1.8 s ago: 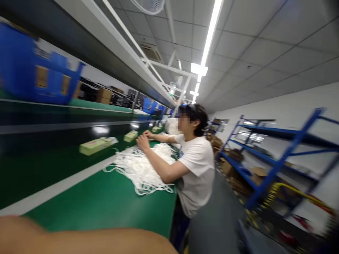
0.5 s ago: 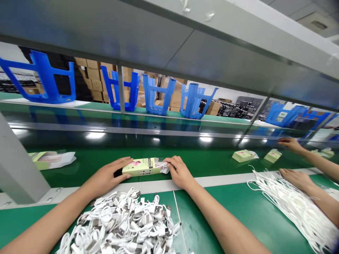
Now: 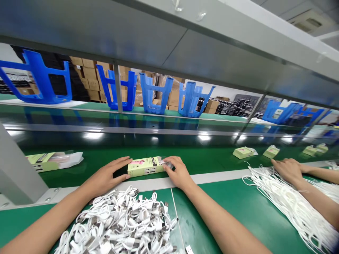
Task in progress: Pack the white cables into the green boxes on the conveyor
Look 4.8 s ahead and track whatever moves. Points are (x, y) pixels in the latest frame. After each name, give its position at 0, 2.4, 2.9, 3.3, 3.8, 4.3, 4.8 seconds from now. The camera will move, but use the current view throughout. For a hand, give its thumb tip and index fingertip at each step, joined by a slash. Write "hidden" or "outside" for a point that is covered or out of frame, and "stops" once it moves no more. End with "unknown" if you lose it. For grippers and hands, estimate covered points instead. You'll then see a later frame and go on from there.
green product box: (146, 167) (208, 165) stops
green product box: (49, 162) hidden hidden hidden (132, 160) (137, 164) (139, 163)
coiled white cable: hidden outside outside outside (206, 202) (159, 160) (158, 161)
right hand: (166, 165)/(162, 161) outside outside outside (219, 203)/(217, 200) (166, 155)/(164, 153) (163, 168)/(159, 165)

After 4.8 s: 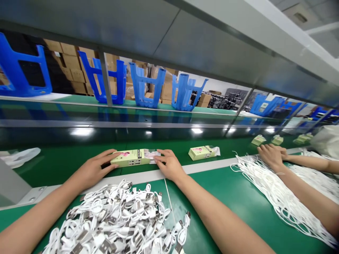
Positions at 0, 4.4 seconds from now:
green product box: (131, 157) (210, 140)
right hand: (157, 161)/(153, 158) (162, 159)/(163, 156)

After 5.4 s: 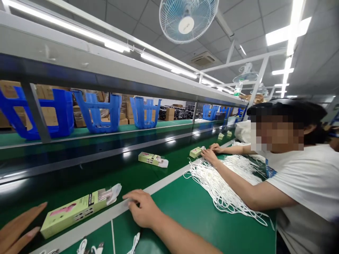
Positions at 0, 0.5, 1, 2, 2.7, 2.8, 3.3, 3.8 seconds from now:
green product box: hidden hidden hidden (73, 199) (86, 197) (86, 197) (82, 198) (85, 194)
coiled white cable: (134, 243) (139, 234) (143, 225) (108, 184) (117, 177) (117, 179) (111, 183) hidden

